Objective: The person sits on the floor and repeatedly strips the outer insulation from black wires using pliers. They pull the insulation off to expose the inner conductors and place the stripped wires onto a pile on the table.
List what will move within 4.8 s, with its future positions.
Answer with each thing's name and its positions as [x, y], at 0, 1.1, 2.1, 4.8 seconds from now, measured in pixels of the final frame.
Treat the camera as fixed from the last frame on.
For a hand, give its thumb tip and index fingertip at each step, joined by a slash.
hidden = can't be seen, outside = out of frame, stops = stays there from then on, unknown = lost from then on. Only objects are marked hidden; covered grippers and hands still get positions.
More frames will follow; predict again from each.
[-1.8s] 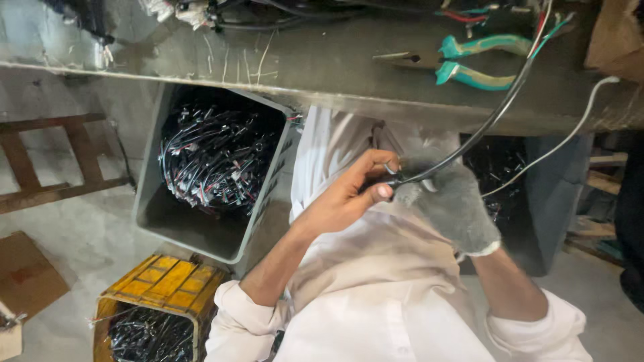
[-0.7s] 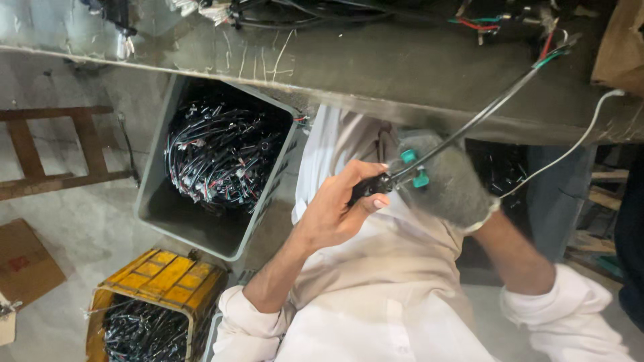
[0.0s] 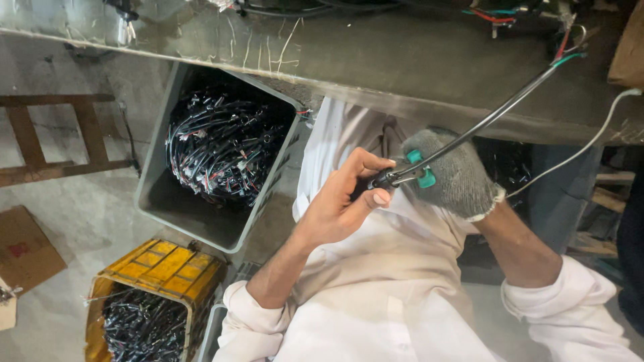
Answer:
teal-handled needle-nose pliers: [421, 169] [397, 159] [415, 166] [452, 72]
black cable with switch and connector: [477, 128] [454, 99] [460, 96] hidden
left hand: [389, 195]/[388, 168] [377, 153]/[364, 123] [395, 163]/[378, 130] unknown
right hand: [408, 175]/[405, 150] [379, 161]/[386, 132] [394, 174]/[397, 143] [412, 87]/[446, 41]

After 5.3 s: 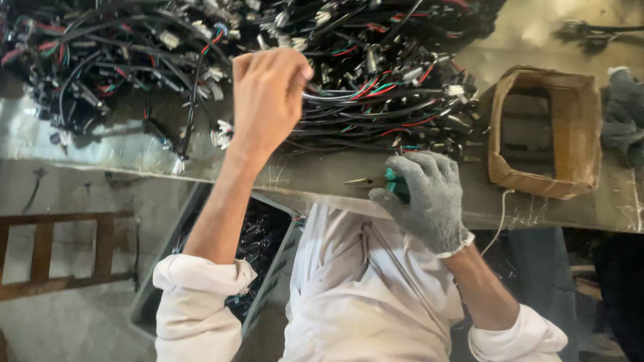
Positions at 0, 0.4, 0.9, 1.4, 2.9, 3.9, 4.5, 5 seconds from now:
teal-handled needle-nose pliers: [393, 182] [400, 182] [400, 182] [400, 182] [400, 182] [387, 252] [382, 265] [374, 259]
black cable with switch and connector: [327, 96] [335, 81] [360, 239] [348, 233] [418, 199] [422, 216] [409, 199] [405, 196]
left hand: [314, 84]/[311, 81] [307, 93]/[308, 92] [342, 235]/[333, 218] [307, 217]/[290, 215] [369, 257]/[370, 242] [358, 271]/[357, 250] [360, 259]/[346, 235] [354, 249]/[342, 227]
right hand: [374, 194]/[392, 162] [407, 209]/[437, 177] [390, 253]/[388, 234] [375, 252]/[370, 232] [375, 251]/[382, 240] [376, 256]/[375, 236] [366, 277]/[367, 237] [362, 267]/[368, 246]

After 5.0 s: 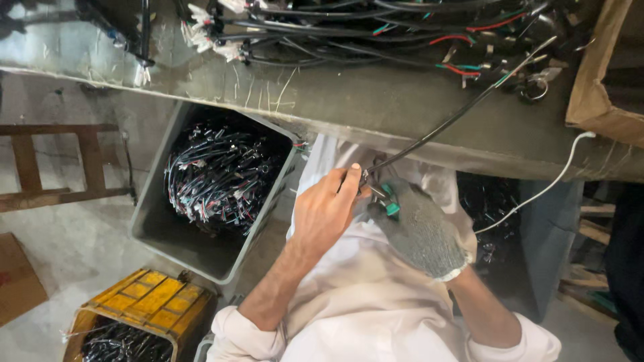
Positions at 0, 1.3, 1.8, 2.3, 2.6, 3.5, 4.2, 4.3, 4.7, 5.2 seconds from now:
teal-handled needle-nose pliers: [388, 202] [434, 107] [443, 109] stops
black cable with switch and connector: hidden hidden outside hidden [442, 162] [480, 114] [378, 186] [398, 196] [467, 132] [486, 162]
left hand: [366, 191]/[356, 165] [290, 94]/[284, 72] outside outside [425, 130]/[439, 127] [406, 225]/[409, 182] [323, 159]/[311, 158] [359, 184]/[346, 178] [387, 222]/[384, 180] [381, 212]/[384, 189]
right hand: [373, 209]/[382, 186] [400, 130]/[440, 85] unknown

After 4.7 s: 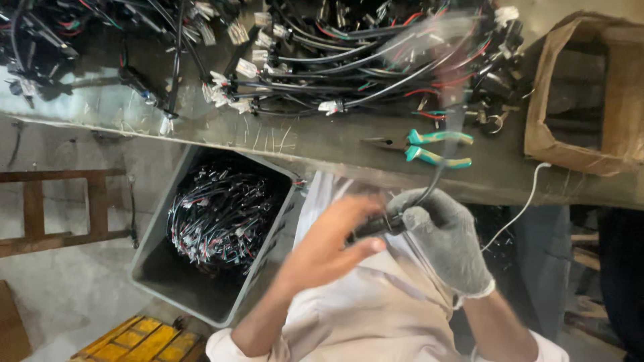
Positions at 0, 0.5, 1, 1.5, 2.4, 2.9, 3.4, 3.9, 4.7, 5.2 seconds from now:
teal-handled needle-nose pliers: [423, 147] [423, 147] [423, 147] [417, 157] [397, 230] [392, 242] [379, 226] [388, 229] [415, 154] [423, 150]
black cable with switch and connector: [443, 166] [463, 191] [456, 191] [419, 121] [435, 184] [428, 168] [422, 171] [431, 147] hidden hidden
black cable with switch and connector: hidden hidden hidden hidden hidden hidden hidden hidden outside [459, 155]
left hand: [380, 246]/[375, 208] [376, 240]/[377, 218] [378, 237]/[383, 220] [351, 193]/[356, 174] [365, 234]/[365, 217] [370, 231]/[356, 209] [356, 217]/[347, 194] [347, 244]/[343, 219] [356, 4]/[353, 5] [384, 212]/[378, 210]
right hand: [406, 214]/[399, 210] [387, 233]/[391, 218] [386, 235]/[392, 220] [428, 176]/[432, 153] [383, 231]/[384, 218] [382, 247]/[389, 224] [373, 234]/[375, 216] [378, 240]/[376, 215] [389, 168]/[413, 135] [479, 152]/[444, 184]

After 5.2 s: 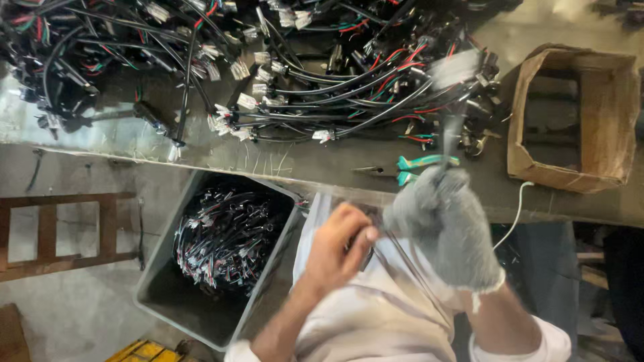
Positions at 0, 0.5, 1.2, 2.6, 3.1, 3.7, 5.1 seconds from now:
teal-handled needle-nose pliers: [408, 171] [408, 171] [408, 171] [408, 171] [405, 186] [391, 241] [385, 253]
black cable with switch and connector: [443, 176] [413, 202] [368, 251] [438, 208] [412, 170] [428, 206] [416, 184]
left hand: [377, 231]/[372, 229] [373, 237]/[373, 220] [329, 245]/[320, 236] [374, 253]/[377, 236] [354, 223]/[355, 204] [367, 266]/[363, 242] [354, 247]/[349, 223]
right hand: [457, 173]/[428, 204] [417, 217]/[395, 227] [381, 263]/[368, 241] [387, 252]/[389, 242] [395, 218]/[422, 185] [386, 253]/[382, 228] [371, 265]/[378, 238]

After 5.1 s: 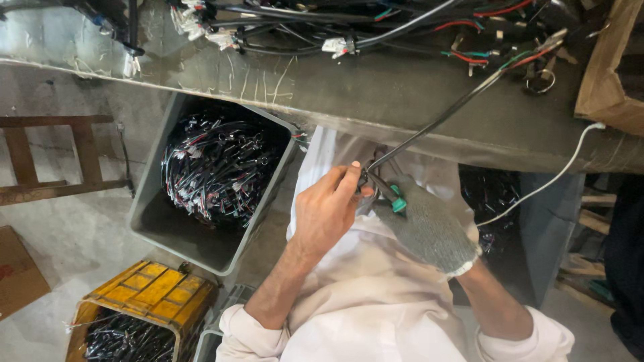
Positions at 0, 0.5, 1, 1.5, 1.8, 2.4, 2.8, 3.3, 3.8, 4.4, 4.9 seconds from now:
teal-handled needle-nose pliers: [395, 198] [386, 189] [405, 187] [440, 103] [448, 100] stops
black cable with switch and connector: hidden hidden hidden hidden outside [430, 156] [410, 199] [430, 131] [481, 139] [475, 147] [484, 138]
left hand: [362, 191]/[358, 164] [358, 178]/[351, 153] [360, 201]/[365, 179] [263, 157]/[225, 142] outside [366, 169]/[368, 139] [345, 171]/[334, 162] [383, 208]/[355, 128] [382, 198]/[380, 173] [390, 203]/[389, 177] [390, 195]/[386, 166]
right hand: [378, 210]/[387, 180] [371, 199]/[383, 180] [384, 196]/[389, 172] [407, 123]/[444, 72] [439, 117]/[471, 76] [471, 173]/[464, 154] [415, 208]/[410, 183] [412, 174]/[407, 167] [402, 190]/[407, 171] [395, 198]/[410, 180] [398, 190]/[401, 176]

